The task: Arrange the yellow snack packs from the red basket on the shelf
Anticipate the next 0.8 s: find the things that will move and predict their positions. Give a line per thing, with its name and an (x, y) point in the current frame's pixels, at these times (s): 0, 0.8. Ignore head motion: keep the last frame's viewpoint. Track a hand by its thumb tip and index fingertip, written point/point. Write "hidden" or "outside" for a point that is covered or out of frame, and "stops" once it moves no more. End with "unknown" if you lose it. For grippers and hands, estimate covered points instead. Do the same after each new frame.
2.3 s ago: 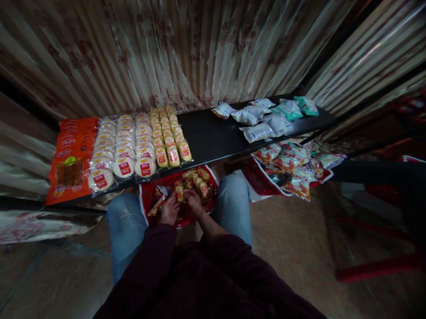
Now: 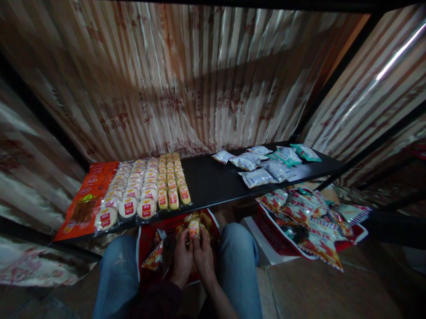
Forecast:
yellow snack pack with red label: (194, 229) (203, 206)
left hand: (192, 238)/(192, 230) (198, 219)/(201, 211)
right hand: (197, 235)/(197, 228) (205, 212)/(207, 206)

